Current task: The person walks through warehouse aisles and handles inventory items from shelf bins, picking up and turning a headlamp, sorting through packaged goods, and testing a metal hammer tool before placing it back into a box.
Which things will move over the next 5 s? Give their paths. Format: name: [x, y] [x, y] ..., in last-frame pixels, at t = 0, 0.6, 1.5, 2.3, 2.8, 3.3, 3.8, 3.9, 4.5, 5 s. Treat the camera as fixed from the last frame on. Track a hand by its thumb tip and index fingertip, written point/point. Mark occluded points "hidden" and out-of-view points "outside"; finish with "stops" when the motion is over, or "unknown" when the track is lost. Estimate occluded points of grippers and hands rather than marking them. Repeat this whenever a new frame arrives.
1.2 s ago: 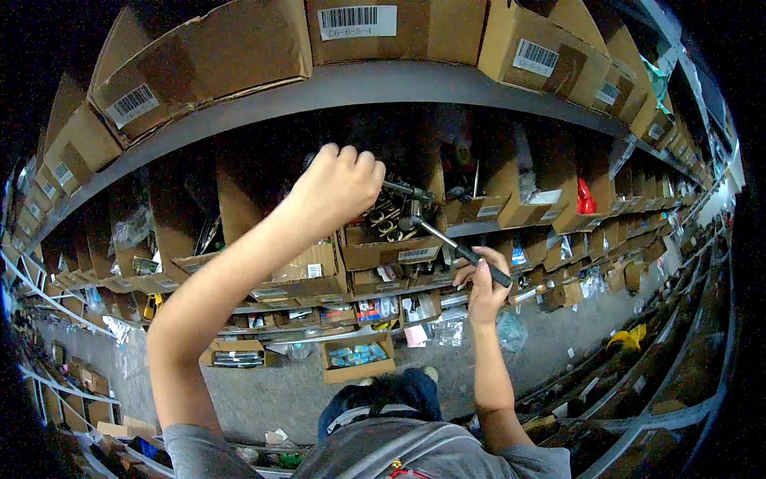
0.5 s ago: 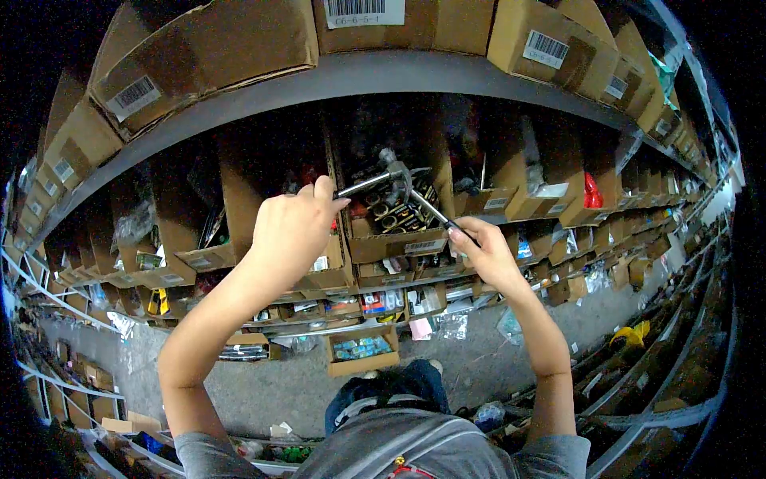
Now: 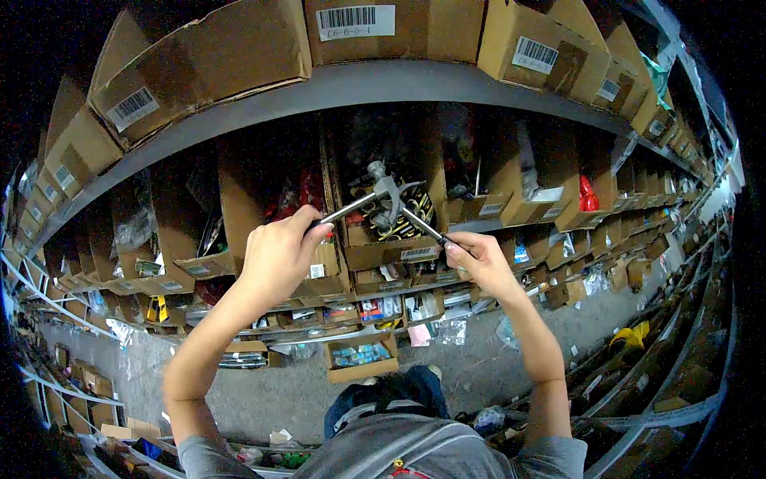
small steel claw hammer with dark grip: [337, 214] [333, 205] [354, 212] [379, 205] [366, 209] [363, 210] [361, 211] [361, 205] [384, 208] [387, 215]
steel claw hammer with long black grip: [433, 234] [426, 229] [411, 223] [413, 215] [408, 215] [410, 209] [431, 203] [432, 199] [462, 185] [456, 143]
left hand: [325, 226]/[314, 226] [320, 216]/[318, 244] [348, 226]/[361, 248] [376, 212]/[393, 236] [363, 217]/[385, 226] [371, 224]/[382, 229] [366, 223]/[376, 229] [367, 219]/[374, 225] [394, 228]/[398, 231] [397, 238]/[403, 244]
right hand: [447, 247]/[439, 242] [442, 247]/[430, 245] [430, 243]/[409, 249] [429, 228]/[407, 231] [424, 224]/[402, 233] [420, 218]/[408, 233] [451, 212]/[426, 214] [452, 207]/[425, 209] [475, 221]/[475, 192] [483, 127]/[480, 131]

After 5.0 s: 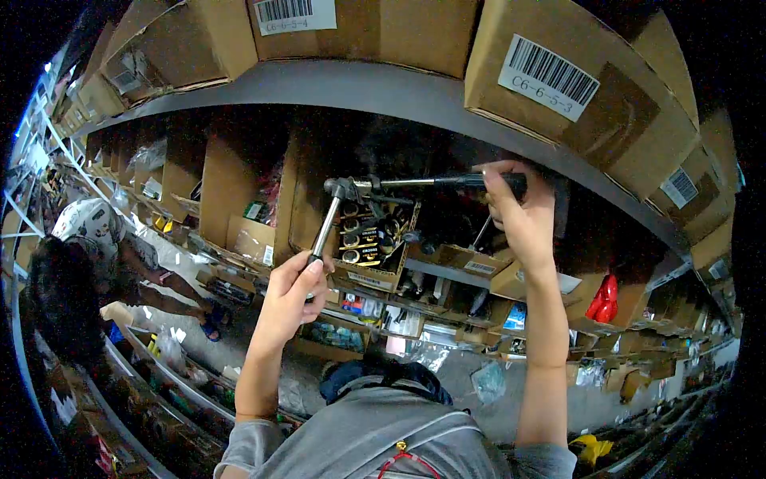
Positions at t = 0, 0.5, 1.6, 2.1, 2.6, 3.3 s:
small steel claw hammer with dark grip: [323, 235] [332, 205] hidden hidden hidden hidden
steel claw hammer with long black grip: [436, 182] [426, 174] hidden [434, 239] stops
left hand: [319, 263]/[330, 270] [333, 215]/[349, 219] [358, 184]/[358, 203] [348, 207]/[327, 196] [350, 202]/[331, 195] [485, 356]/[479, 339]
right hand: [483, 174]/[482, 176] [432, 191]/[443, 170] [382, 213]/[371, 205] [630, 305]/[630, 281] [623, 306]/[614, 269] [701, 347]/[699, 311]

